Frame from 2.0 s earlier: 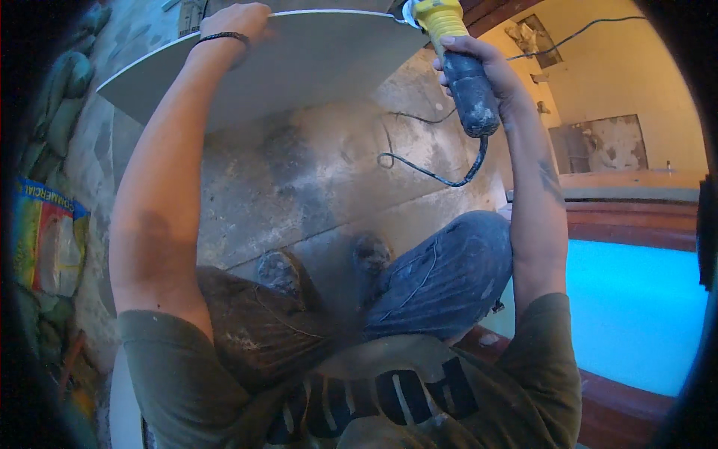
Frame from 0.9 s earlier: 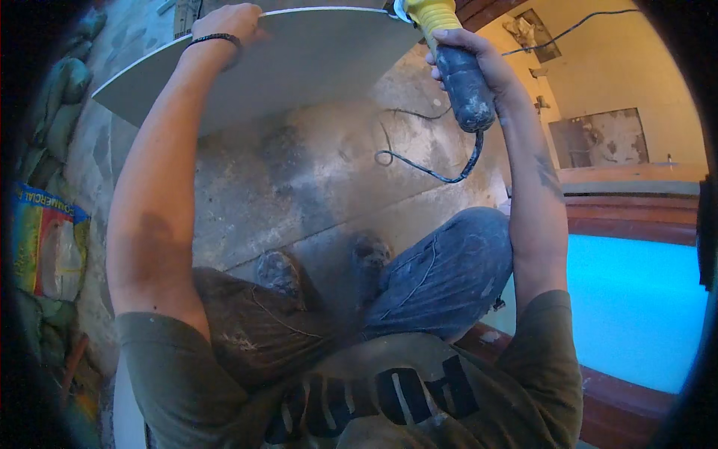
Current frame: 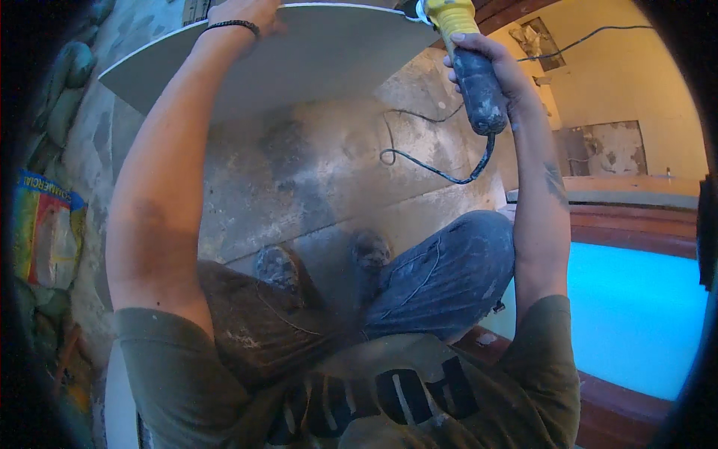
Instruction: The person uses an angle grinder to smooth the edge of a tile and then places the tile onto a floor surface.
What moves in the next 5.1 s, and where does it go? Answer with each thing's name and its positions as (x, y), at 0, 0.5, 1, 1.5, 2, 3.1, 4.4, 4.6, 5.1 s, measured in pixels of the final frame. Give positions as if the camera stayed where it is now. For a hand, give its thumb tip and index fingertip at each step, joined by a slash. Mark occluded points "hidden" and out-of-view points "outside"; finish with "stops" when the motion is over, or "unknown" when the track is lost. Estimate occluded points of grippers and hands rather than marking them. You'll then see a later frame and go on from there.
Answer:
yellow and black angle grinder: (468, 52) (482, 46) (463, 48) (454, 48) (454, 52) (453, 51) (464, 51) stops
right hand: (455, 34)/(452, 49) (469, 28)/(464, 43) (453, 32)/(448, 47) (440, 33)/(438, 46) (441, 36)/(437, 48) (441, 35)/(437, 46) (455, 32)/(445, 44) stops

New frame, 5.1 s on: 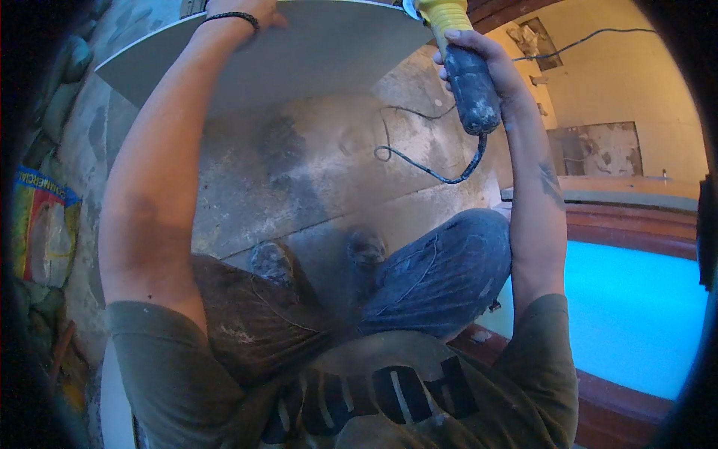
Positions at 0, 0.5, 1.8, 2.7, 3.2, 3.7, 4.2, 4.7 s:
yellow and black angle grinder: (459, 49) (459, 51) (459, 52) (455, 46) (455, 47) (460, 49) (532, 55) (513, 44)
large notched beige tile: (271, 54) (274, 54) (273, 55) (268, 53) (267, 55) (270, 55) (328, 41) (313, 36)
left hand: (284, 23)/(260, 13) (285, 23)/(263, 12) (281, 26)/(258, 15) (278, 24)/(256, 14) (274, 26)/(252, 16) (277, 24)/(255, 15) outside outside
right hand: (450, 32)/(441, 45) (452, 34)/(442, 45) (450, 36)/(442, 46) (447, 31)/(441, 42) (444, 30)/(443, 43) (449, 32)/(446, 46) (533, 32)/(511, 37) (511, 24)/(493, 35)

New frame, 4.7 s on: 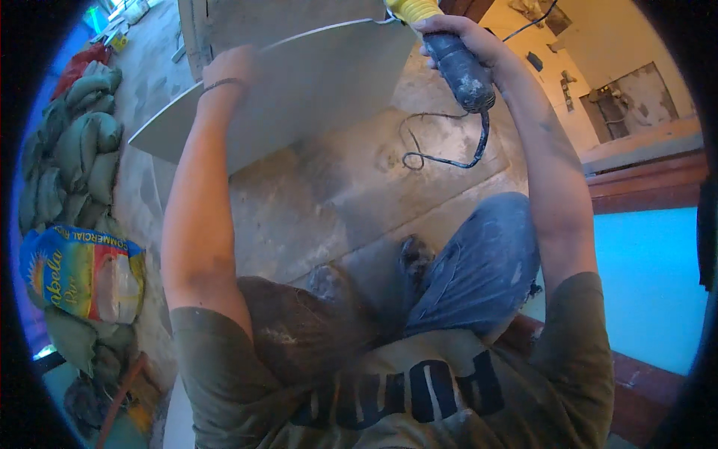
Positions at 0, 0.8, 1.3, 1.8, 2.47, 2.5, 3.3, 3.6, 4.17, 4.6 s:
yellow and black angle grinder: (438, 38) (432, 45) (432, 44) (436, 53) (500, 45) (500, 51) (470, 13) outside outside outside
large notched beige tile: (289, 97) (280, 101) (277, 102) (284, 106) (310, 80) (312, 76) (357, 98) (359, 87) (314, 97) (314, 97)
left hand: (267, 64)/(249, 56) (264, 73)/(251, 62) (260, 72)/(248, 62) (270, 77)/(256, 66) (295, 28)/(274, 18) (297, 28)/(277, 18) (356, 70)/(333, 60) (391, 36)/(364, 27) outside outside
right hand: (421, 22)/(421, 38) (395, 33)/(403, 48) (397, 33)/(406, 50) (409, 45)/(412, 60) (520, 33)/(508, 32) (524, 40)/(513, 37) outside outside outside outside

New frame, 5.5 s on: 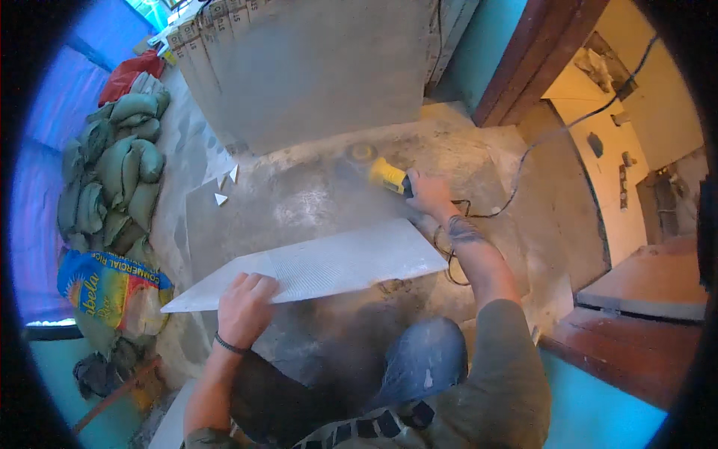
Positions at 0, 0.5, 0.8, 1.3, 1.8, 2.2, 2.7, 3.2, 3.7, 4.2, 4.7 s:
large notched beige tile: (320, 267) (319, 233) (320, 193) (375, 171) (662, 125) hidden (673, 97) (612, 122) (571, 138) (565, 133) (565, 129)
left hand: (266, 297)/(271, 285) (268, 244)/(267, 233) (263, 197)/(268, 178) (303, 150)/(297, 151) unknown
right hand: (410, 194)/(411, 170) (401, 191)/(406, 164) (445, 174)/(461, 164) (568, 233)/(555, 237) (649, 243)/(621, 272) (692, 198)/(682, 194) unknown

